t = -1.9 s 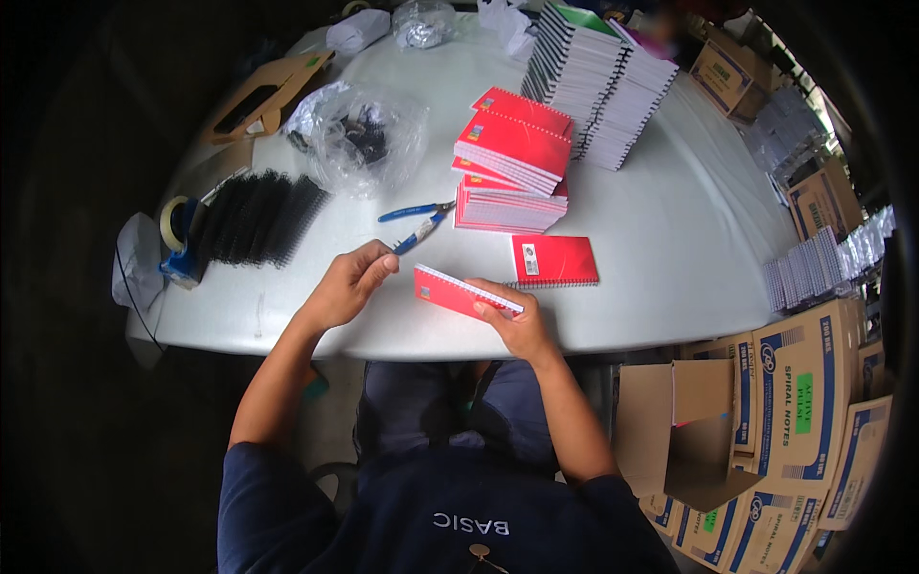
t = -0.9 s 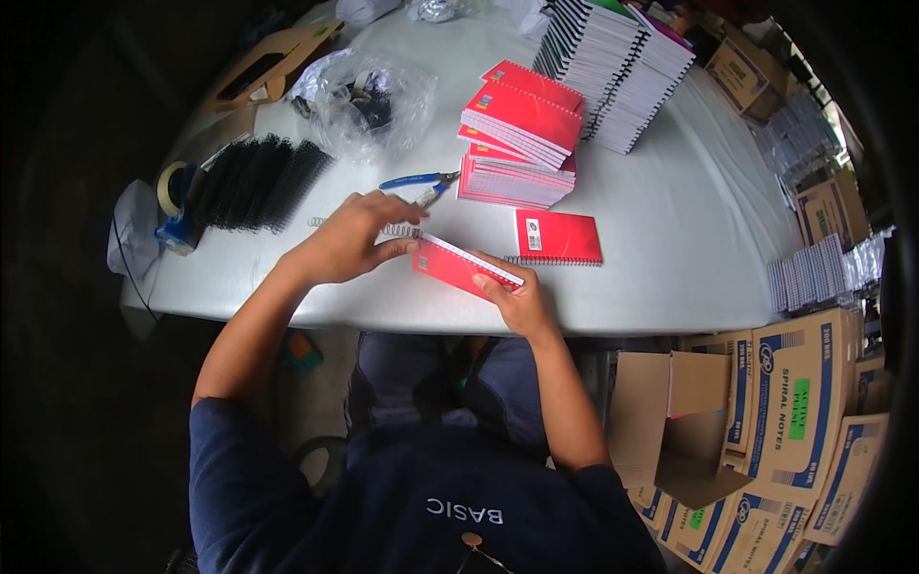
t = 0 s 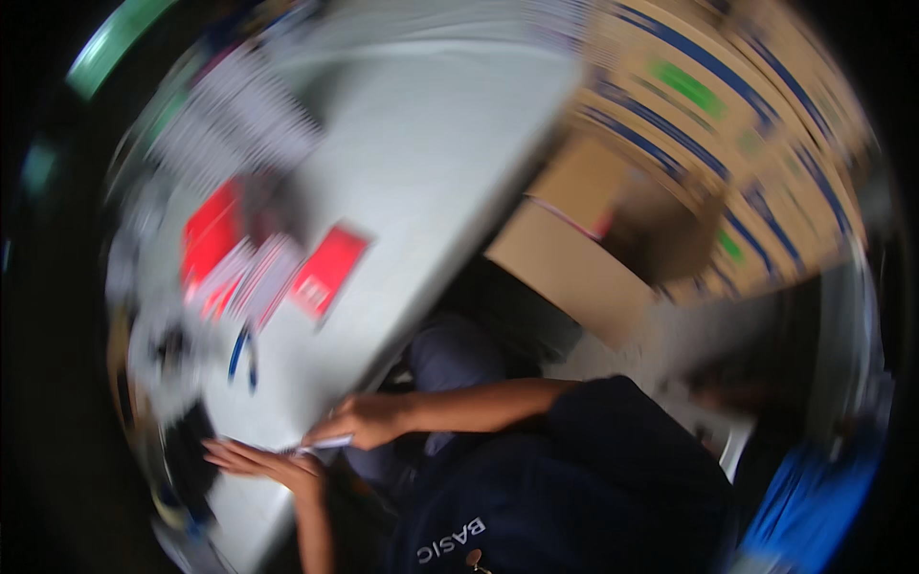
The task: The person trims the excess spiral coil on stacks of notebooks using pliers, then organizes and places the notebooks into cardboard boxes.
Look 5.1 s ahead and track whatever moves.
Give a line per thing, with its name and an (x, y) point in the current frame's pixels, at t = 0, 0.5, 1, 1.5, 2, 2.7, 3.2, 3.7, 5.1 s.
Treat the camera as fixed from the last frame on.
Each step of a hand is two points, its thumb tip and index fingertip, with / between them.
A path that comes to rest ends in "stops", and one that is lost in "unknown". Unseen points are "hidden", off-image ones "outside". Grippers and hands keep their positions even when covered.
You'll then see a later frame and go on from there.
red notebook: (324, 443) (412, 445) (470, 399) (517, 430) (451, 448) (374, 440) hidden hidden (309, 377)
black spiral coil: hidden hidden hidden hidden (356, 462) (329, 441) hidden hidden (254, 421)
left hand: (327, 454)/(250, 445) (390, 445)/(382, 435) (445, 407)/(435, 395) (490, 433)/(483, 422) (427, 457)/(419, 447) (405, 462)/(326, 441) (432, 458)/(368, 414) (403, 430)/(383, 427) (298, 394)/(285, 384)
right hand: (341, 434)/(307, 436) (419, 447)/(397, 434) (719, 397)/(711, 424) (772, 448)/(741, 500) (530, 436)/(519, 384) (405, 444)/(371, 445) (389, 441)/(349, 433) (389, 444)/(375, 436) (300, 393)/(295, 387)

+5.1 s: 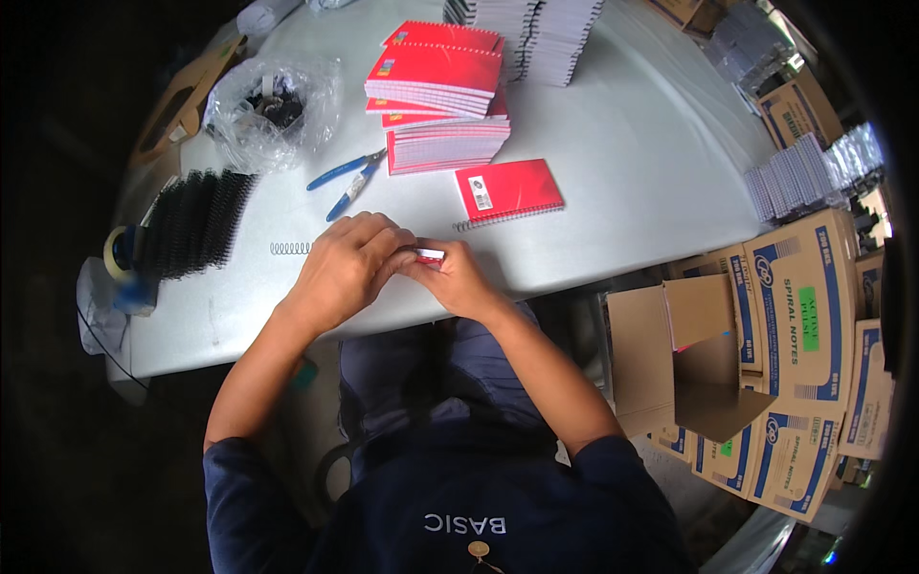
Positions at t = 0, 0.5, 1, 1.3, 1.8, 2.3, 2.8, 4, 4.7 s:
red notebook: (416, 257) (374, 263) (394, 263) (396, 305) (392, 272) (360, 279) (396, 274) (524, 190) (559, 191)
red notebook: (508, 189) (508, 189) (508, 189) (508, 189) (508, 189) (508, 189) (508, 189) (508, 189) (554, 213)
black spiral coil: (327, 250) (342, 245) (365, 253) (328, 269) (312, 265) (340, 266) (329, 268) (533, 168) (573, 171)
left hand: (401, 264)/(401, 244) (444, 384)/(432, 294) (404, 272)/(407, 239) (417, 247)/(402, 191) (416, 236)/(377, 250) (423, 359)/(378, 273) (393, 283)/(397, 258) (505, 232)/(490, 181) (531, 218)/(524, 189)
right hand: (396, 263)/(389, 252) (399, 278)/(389, 251) (402, 273)/(391, 259) (390, 294)/(385, 286) (392, 275)/(386, 267) (402, 282)/(380, 262) (393, 281)/(388, 272) (563, 213)/(591, 184) (569, 231)/(594, 209)

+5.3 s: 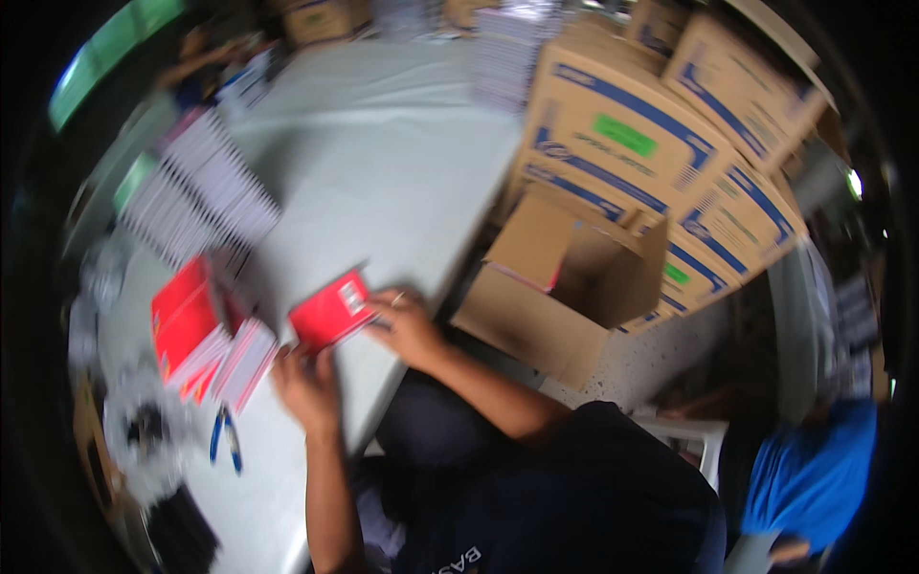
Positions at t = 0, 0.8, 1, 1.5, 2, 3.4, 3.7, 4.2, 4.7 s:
red notebook: (188, 333) (302, 428) (301, 432) (299, 431) (299, 424) (303, 428) (300, 436) (298, 459) (318, 501)
black spiral coil: hidden hidden hidden (195, 487) (242, 487) (254, 491) (255, 507) (240, 484) (257, 521)
left hand: (311, 355)/(292, 349) (284, 465)/(238, 449) (284, 455)/(271, 441) (213, 492)/(206, 501) (228, 493)/(236, 484) (248, 457)/(269, 473) (243, 463)/(259, 477) (260, 472)/(194, 461) (251, 518)/(224, 518)
right hand: (366, 330)/(364, 302) (311, 426)/(295, 420) (305, 435)/(288, 428) (303, 431)/(281, 423) (306, 425)/(284, 418) (309, 430)/(285, 422) (310, 438)/(287, 434) (307, 461)/(283, 454) (333, 495)/(302, 496)

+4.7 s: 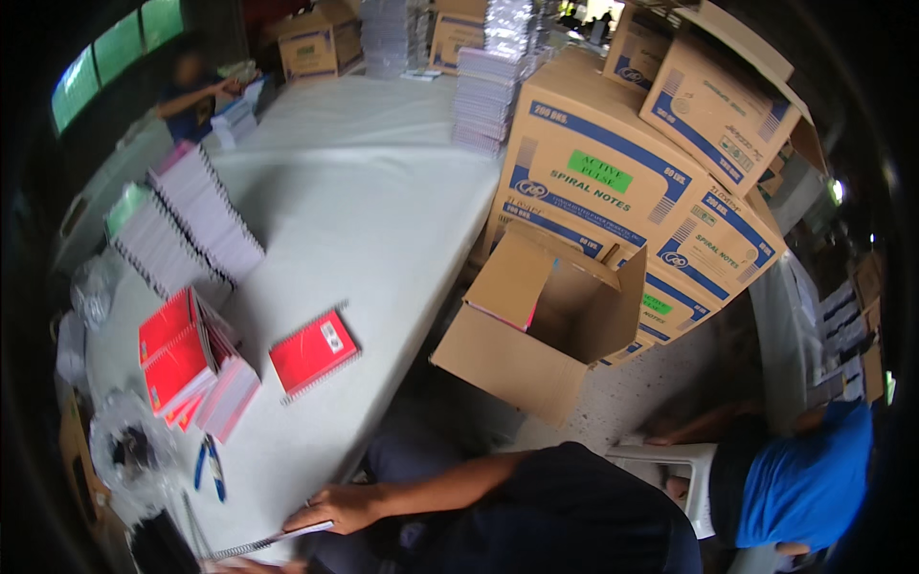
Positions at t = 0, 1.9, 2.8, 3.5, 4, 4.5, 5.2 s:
red notebook: (302, 532) (311, 481) (406, 514) (290, 511) (256, 492) (259, 505) (275, 491)
black spiral coil: (241, 550) (278, 476) (380, 501) (264, 510) (227, 510) (227, 534) (240, 522)
open cardboard box: (725, 103) (725, 414) (560, 425) stops
left hand: (235, 547)/(209, 545) (289, 495)/(272, 501) (377, 523)/(366, 512) (256, 528)/(246, 516) (240, 516)/(226, 508) (227, 529)/(222, 527) (257, 525)/(242, 513)
right hand: (316, 528)/(285, 527) (764, 433)/(768, 425) (503, 419)/(501, 407) (303, 508)/(294, 495) (268, 491)/(249, 485) (273, 501)/(255, 496) (281, 492)/(266, 486)

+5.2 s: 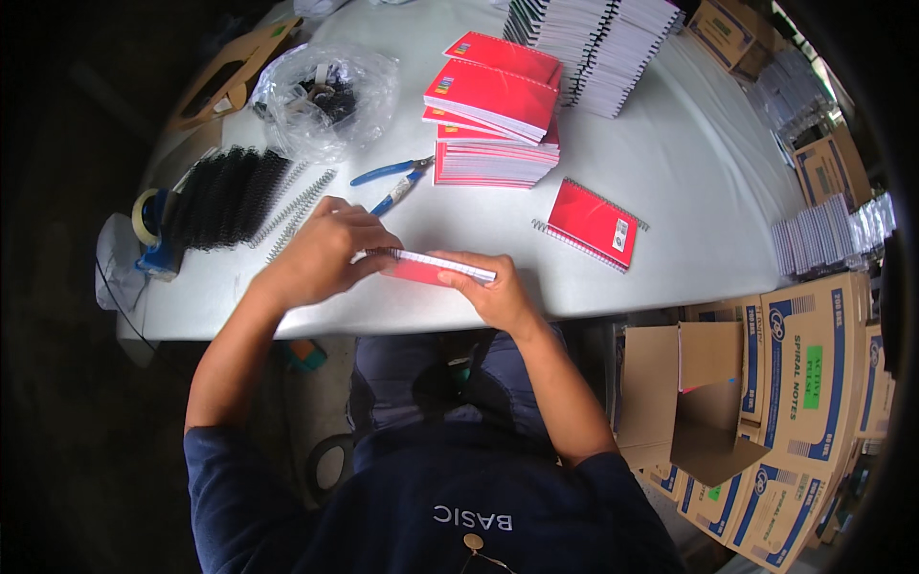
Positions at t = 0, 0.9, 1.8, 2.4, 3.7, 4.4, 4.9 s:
red notebook: (435, 268) (426, 314) (406, 290) (513, 287) (607, 235) stops
red notebook: (491, 96) (491, 96) (491, 96) (491, 96) (502, 99) (478, 270) (480, 265)
black spiral coil: (366, 253) (373, 278) (389, 280) (473, 271) (589, 256) stops
black spiral coil: (297, 220) (297, 220) (297, 220) (297, 220) (297, 220) (308, 196) (380, 256)
left hand: (383, 273)/(385, 250) (431, 418)/(437, 344) (449, 311)/(458, 286) (528, 297)/(523, 267) (487, 131)/(503, 107) (316, 199)/(303, 193) (408, 240)/(400, 259)
right hand: (442, 276)/(433, 255) (429, 313)/(416, 286) (427, 299)/(451, 234) (508, 298)/(539, 250) (631, 277)/(644, 255) (489, 281)/(479, 258) (493, 274)/(485, 248)

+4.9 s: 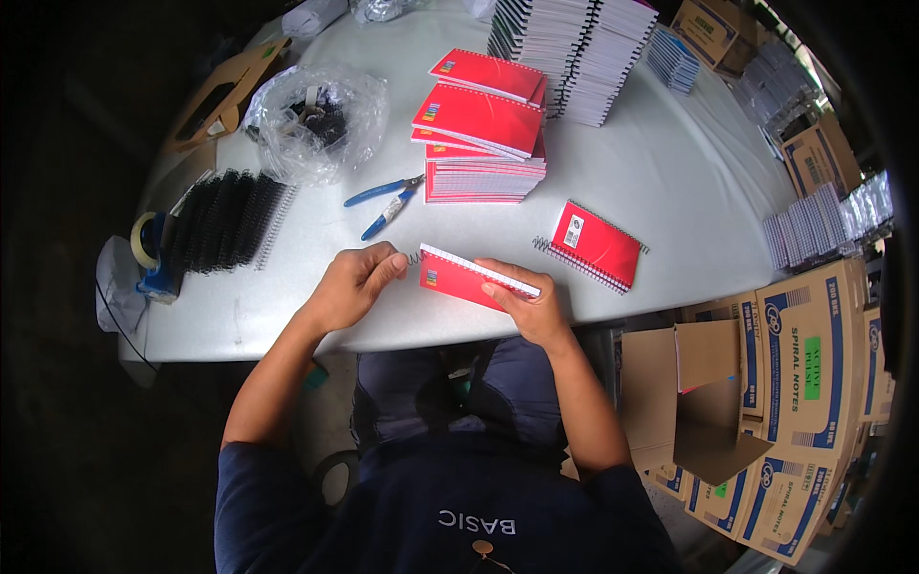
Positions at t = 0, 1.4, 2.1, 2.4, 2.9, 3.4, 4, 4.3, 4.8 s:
red notebook: (474, 280) (427, 330) (437, 342) (443, 347) (444, 352) (413, 296) (571, 212) (596, 241) (595, 241)
black spiral coil: (376, 276) (349, 295) (364, 283) (369, 291) (384, 284) (400, 277) (622, 197) (623, 223) (618, 223)
left hand: (403, 259)/(396, 277) (408, 347)/(367, 271) (440, 388)/(409, 297) (454, 407)/(440, 319) (460, 367)/(405, 279) (469, 326)/(479, 299) (581, 243)/(577, 223) (606, 273)/(598, 231) (569, 214)/(573, 182)
right hand: (487, 287)/(478, 262) (446, 329)/(429, 309) (440, 338)/(430, 306) (432, 339)/(437, 292) (418, 345)/(450, 271) (439, 314)/(490, 240) (642, 266)/(643, 233) (655, 264)/(655, 247) (633, 273)/(654, 254)

